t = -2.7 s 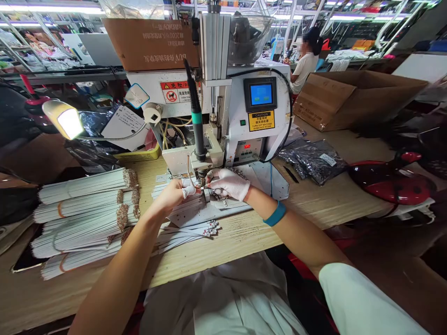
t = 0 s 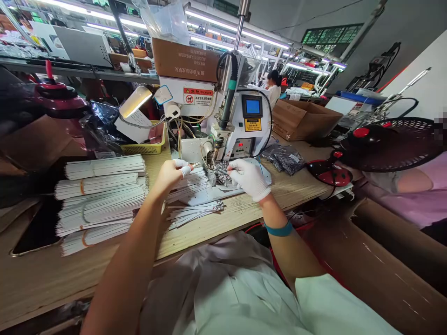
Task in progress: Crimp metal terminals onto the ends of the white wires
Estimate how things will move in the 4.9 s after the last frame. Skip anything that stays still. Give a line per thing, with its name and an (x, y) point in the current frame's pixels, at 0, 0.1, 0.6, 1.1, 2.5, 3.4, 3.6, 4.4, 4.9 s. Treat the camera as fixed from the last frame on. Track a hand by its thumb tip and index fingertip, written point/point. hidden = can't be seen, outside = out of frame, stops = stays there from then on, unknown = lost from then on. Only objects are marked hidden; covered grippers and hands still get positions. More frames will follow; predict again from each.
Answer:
white wire: hidden hidden hidden hidden (197, 179) (206, 173) stops
left hand: (192, 169)/(190, 172) (193, 169)/(190, 172) (194, 170)/(192, 171) (195, 170)/(191, 172) (195, 188)/(199, 187) (208, 176)/(203, 181) (208, 174)/(202, 180) (206, 175)/(201, 180) (208, 174)/(207, 178)
right hand: (230, 171)/(228, 170) (230, 170)/(230, 168) (234, 166)/(232, 165) (236, 169)/(231, 167) (222, 181)/(220, 181) (220, 171)/(220, 171) (218, 170)/(217, 167) stops

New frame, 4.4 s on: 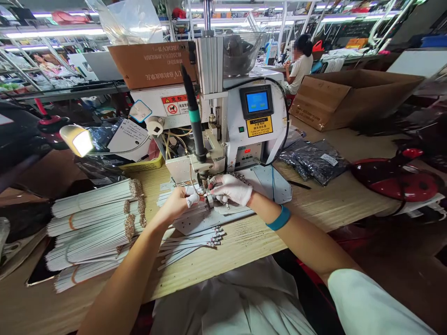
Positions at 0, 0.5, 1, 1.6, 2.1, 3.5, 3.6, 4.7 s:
white wire: hidden hidden hidden (197, 205) (195, 199) (198, 194) (197, 194) hidden
left hand: (198, 199)/(192, 205) (200, 199)/(201, 201) (200, 200)/(190, 206) (193, 214)/(195, 214) (193, 206)/(200, 205) (199, 200)/(198, 202) (200, 200)/(199, 201) (190, 213)/(194, 212)
right hand: (211, 193)/(211, 188) (211, 193)/(211, 187) (217, 188)/(216, 184) (226, 200)/(224, 200) (215, 191)/(214, 191) (211, 193)/(210, 188) (210, 193)/(210, 188) (219, 189)/(218, 189)

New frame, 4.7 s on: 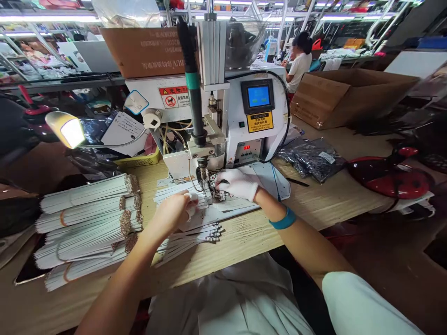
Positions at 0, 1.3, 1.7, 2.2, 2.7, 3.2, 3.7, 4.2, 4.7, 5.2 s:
left hand: (188, 209)/(192, 209) (200, 197)/(194, 202) (200, 196)/(195, 202) (199, 196)/(199, 199) (198, 209)/(196, 211) (191, 205)/(192, 204) (186, 200)/(193, 199) (202, 199)/(199, 201) (202, 196)/(200, 199) (199, 196)/(200, 197)
right hand: (218, 186)/(216, 185) (208, 189)/(209, 185) (208, 189)/(209, 185) (208, 188)/(209, 185) (230, 177)/(228, 176) (223, 185)/(219, 183) (217, 184)/(214, 184) (212, 187)/(210, 185) (208, 188)/(208, 184) (208, 189)/(209, 184)

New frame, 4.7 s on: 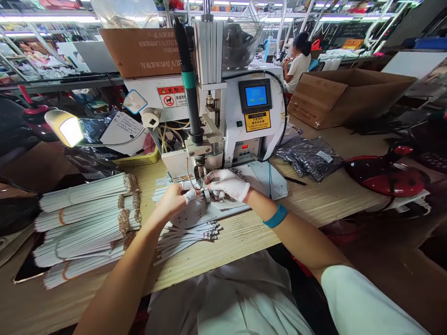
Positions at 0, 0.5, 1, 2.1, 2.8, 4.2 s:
left hand: (201, 194)/(199, 198) (197, 194)/(199, 196) (199, 194)/(197, 199) (188, 202)/(192, 203) (199, 195)/(194, 200) (199, 194)/(192, 199)

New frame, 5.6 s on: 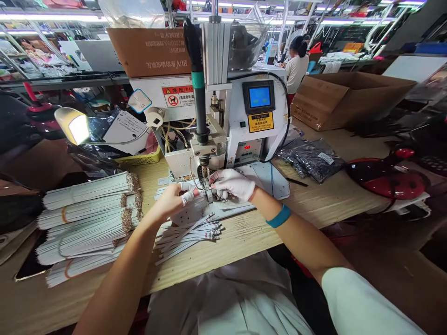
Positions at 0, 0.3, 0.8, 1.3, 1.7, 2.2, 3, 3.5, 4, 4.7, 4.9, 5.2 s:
white wire: hidden hidden hidden hidden hidden hidden (194, 193) (196, 191) (197, 192) (198, 192) (198, 191) (197, 209)
left hand: (198, 196)/(191, 201) (200, 194)/(196, 198) (200, 194)/(193, 197) (199, 195)/(192, 197) (201, 200)/(197, 204) (189, 207)/(193, 209) (199, 195)/(194, 199) (200, 196)/(196, 199) (204, 193)/(201, 197) (205, 193)/(201, 197) (204, 193)/(200, 196) (196, 214)/(198, 211)
right hand: (211, 187)/(210, 182) (209, 187)/(210, 183) (210, 188)/(210, 182) (210, 187)/(211, 182) (221, 176)/(219, 174) (222, 178)/(219, 177) (215, 183)/(213, 181) (210, 187)/(209, 183) (210, 187)/(209, 183) (210, 188)/(209, 182) (212, 186)/(211, 181) (226, 191)/(223, 191)

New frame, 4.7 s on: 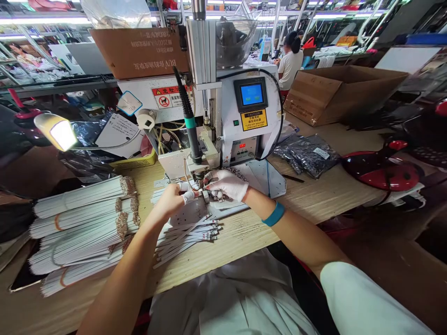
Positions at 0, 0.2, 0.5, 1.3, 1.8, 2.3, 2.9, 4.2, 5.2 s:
white wire: (193, 193) (194, 192) (193, 211) hidden hidden hidden hidden hidden hidden
white wire: hidden hidden hidden hidden (188, 195) (193, 194) (192, 193) (193, 191) (149, 213)
left hand: (200, 193)/(197, 197) (199, 194)/(196, 197) (192, 215)/(195, 212) (184, 202)/(188, 204) (182, 202)/(185, 205) (188, 204)/(193, 206) (197, 196)/(194, 199) (195, 195)/(190, 199) (155, 216)/(155, 211)
right hand: (206, 189)/(204, 183) (208, 186)/(206, 181) (222, 190)/(219, 191) (217, 180)/(216, 179) (215, 183)/(216, 183) (216, 184)/(215, 183) (206, 188)/(205, 183) (206, 188)/(206, 182) (199, 219)/(189, 215)

